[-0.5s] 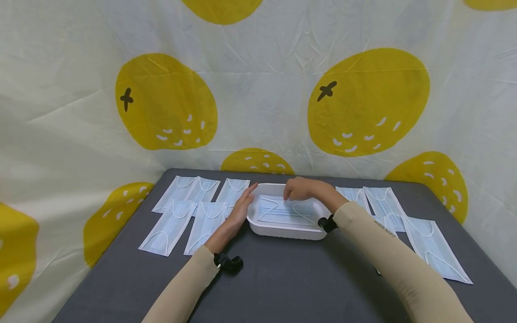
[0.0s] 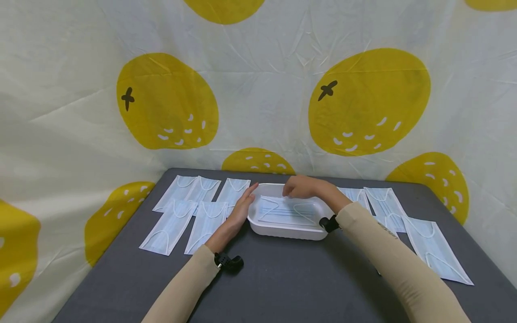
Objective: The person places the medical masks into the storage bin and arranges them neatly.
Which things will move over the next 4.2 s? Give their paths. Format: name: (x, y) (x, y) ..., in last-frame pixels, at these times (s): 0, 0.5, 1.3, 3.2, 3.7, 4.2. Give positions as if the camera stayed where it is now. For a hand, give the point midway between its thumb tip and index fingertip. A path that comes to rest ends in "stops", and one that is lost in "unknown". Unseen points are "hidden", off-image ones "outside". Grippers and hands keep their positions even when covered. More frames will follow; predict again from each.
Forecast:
light blue medical mask: (434, 250) (434, 250) (434, 250) (434, 250) (432, 244) (431, 240)
right hand: (291, 197) (294, 191) (353, 179) unknown

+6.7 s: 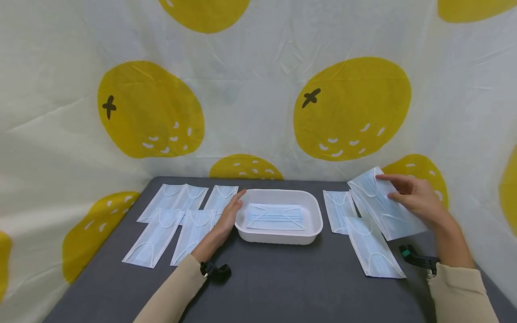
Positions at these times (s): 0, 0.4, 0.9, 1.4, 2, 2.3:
light blue medical mask: (386, 204) (374, 201) (355, 198) (331, 191) (307, 189) (297, 194)
right hand: (390, 185) (375, 184) (353, 180) (328, 176) (302, 176) (291, 183)

